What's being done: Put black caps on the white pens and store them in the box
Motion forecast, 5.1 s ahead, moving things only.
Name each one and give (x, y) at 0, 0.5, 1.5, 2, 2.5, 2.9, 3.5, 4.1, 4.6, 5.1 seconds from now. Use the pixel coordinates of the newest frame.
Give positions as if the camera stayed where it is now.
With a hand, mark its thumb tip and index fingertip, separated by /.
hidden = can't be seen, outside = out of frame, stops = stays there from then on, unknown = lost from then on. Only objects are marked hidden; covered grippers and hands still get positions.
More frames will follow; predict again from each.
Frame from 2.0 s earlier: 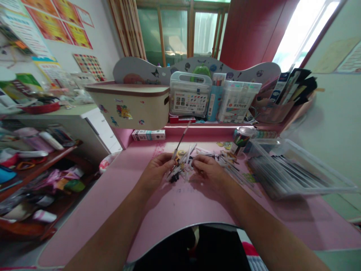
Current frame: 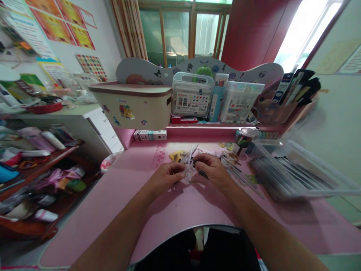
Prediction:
white pen: (185, 170) (186, 170) (188, 173) (188, 172) (188, 173) (189, 173) (189, 172) (185, 167) (187, 169) (200, 160)
left hand: (188, 176)/(189, 173) (188, 175)/(188, 173) (188, 180)/(190, 178) (189, 180)/(189, 178) (188, 180)/(189, 178) (188, 180)/(190, 179) (188, 180)/(189, 179) (186, 172)/(184, 168) (173, 157)/(171, 155) (161, 165)/(162, 168)
right hand: (195, 164)/(193, 161) (194, 165)/(191, 163) (193, 164)/(196, 171) (193, 165)/(199, 174) (193, 165)/(198, 172) (192, 166)/(197, 174) (194, 167)/(198, 173) (193, 164)/(196, 170) (198, 159)/(199, 162) (210, 149)/(211, 155)

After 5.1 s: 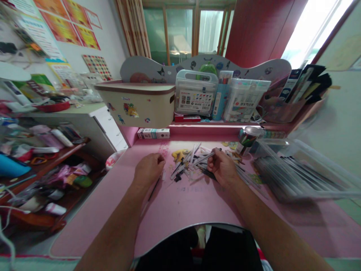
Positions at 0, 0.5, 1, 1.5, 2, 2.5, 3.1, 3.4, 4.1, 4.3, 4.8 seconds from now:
white pen: (203, 158) (203, 158) (202, 159) (202, 160) (206, 159) (205, 156) (203, 157) (201, 157) (192, 162) (188, 168) (184, 168)
thin pen refill: (154, 188) hidden hidden hidden (189, 165) (189, 179) hidden hidden hidden hidden hidden
left hand: (164, 163)/(165, 166) (164, 174)/(165, 175) (147, 154)/(149, 152) (145, 164)/(144, 166) (192, 161)/(190, 161) (184, 167)/(187, 165) (190, 170)/(190, 160) (191, 170)/(190, 160) (183, 160)/(182, 167) (179, 156)/(182, 165) (178, 158)/(179, 169)
right hand: (213, 148)/(214, 154) (211, 149)/(210, 155) (210, 150)/(209, 155) (210, 150)/(208, 156) (213, 148)/(212, 154) (211, 148)/(212, 154) (209, 150)/(210, 154) (209, 150)/(210, 154) (200, 165)/(202, 163) (193, 174)/(190, 174) (187, 174)/(183, 179)

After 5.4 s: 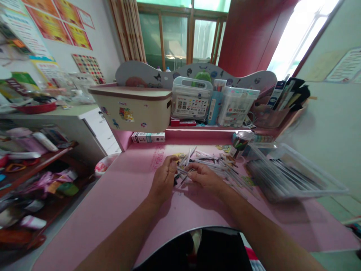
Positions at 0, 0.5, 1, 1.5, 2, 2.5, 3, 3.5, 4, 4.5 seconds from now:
white pen: (183, 171) (214, 142) (311, 161) hidden hidden hidden hidden hidden hidden hidden
white pen: hidden hidden hidden hidden hidden hidden hidden (184, 176) (177, 166) (175, 164)
left hand: (175, 162)/(179, 162) (175, 161)/(168, 149) (178, 162)/(173, 151) (180, 166)/(176, 153) (180, 165)/(178, 155) (178, 164)/(177, 155) (175, 162)/(176, 155) (187, 169)/(186, 163) (175, 158)/(177, 164) (175, 162)/(176, 162)
right hand: (186, 175)/(185, 173) (223, 150)/(219, 149) (296, 149)/(289, 147) (296, 166)/(294, 170) (298, 172)/(300, 179) (288, 159)/(288, 164) (215, 167)/(211, 168) (205, 169)/(204, 169) (209, 178)/(209, 181) (206, 176)/(206, 179)

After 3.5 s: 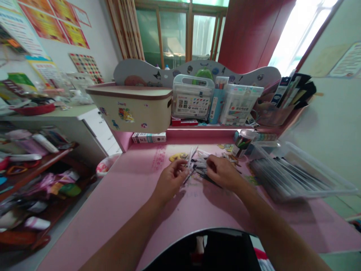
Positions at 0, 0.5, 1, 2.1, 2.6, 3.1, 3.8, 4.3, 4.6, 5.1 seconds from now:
white pen: (187, 177) (179, 167) (176, 165) (182, 167) (172, 159) (171, 160) (170, 161) (175, 163) stops
left hand: (190, 170)/(188, 163) (177, 159)/(178, 165) (177, 163)/(178, 162) (176, 162)/(179, 162) (165, 159)/(168, 159) (166, 160)/(168, 159) (167, 160)/(170, 160) (173, 162)/(175, 161) (175, 163)/(177, 161) (177, 162)/(178, 161)
right hand: (208, 169)/(207, 169) (212, 178)/(212, 181) (209, 177)/(208, 179) (203, 167)/(202, 170) (181, 191)/(178, 191) (181, 189)/(178, 191) (190, 181)/(187, 181) unknown

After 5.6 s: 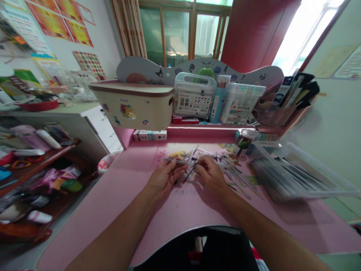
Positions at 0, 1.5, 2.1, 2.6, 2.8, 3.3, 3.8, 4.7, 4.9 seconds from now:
white pen: (178, 161) (178, 161) (176, 161) (163, 161) (160, 165) (167, 165) (165, 162) (165, 156) (167, 156)
left hand: (177, 160)/(179, 158) (179, 161)/(179, 158) (179, 160)/(179, 159) (161, 157)/(165, 159) (160, 156)/(163, 160) (171, 159)/(173, 161) (169, 157)/(171, 159) (172, 162)/(171, 158) (174, 160)/(174, 158)
right hand: (199, 177)/(196, 173) (198, 178)/(195, 176) (198, 180)/(195, 176) (200, 175)/(197, 162) (198, 175)/(194, 168) (188, 180)/(188, 182) (190, 179)/(190, 178) (192, 180)/(189, 179) (194, 181)/(190, 178)

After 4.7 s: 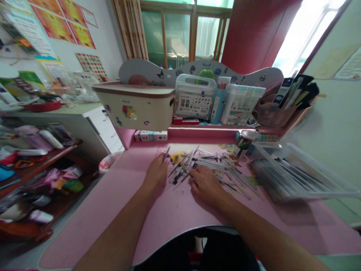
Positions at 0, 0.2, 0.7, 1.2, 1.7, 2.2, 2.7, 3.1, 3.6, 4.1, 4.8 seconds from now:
white pen: (166, 156) (168, 156) (184, 165) (191, 170) (194, 171) (195, 170) (214, 167) (290, 166) hidden hidden hidden
left hand: (173, 162)/(172, 159) (174, 161)/(175, 158) (185, 165)/(187, 168) (192, 174)/(197, 178) (192, 178)/(197, 180) (191, 180)/(194, 177) (186, 168)/(186, 159) (183, 165)/(186, 158) (183, 167)/(186, 161) (179, 164)/(183, 160) (175, 162)/(178, 159)
right hand: (193, 180)/(190, 179) (194, 181)/(191, 178) (199, 175)/(198, 171) (205, 162)/(203, 159) (200, 166)/(197, 168) (199, 169)/(197, 171) (228, 172)/(227, 178) (291, 166)/(293, 172) unknown

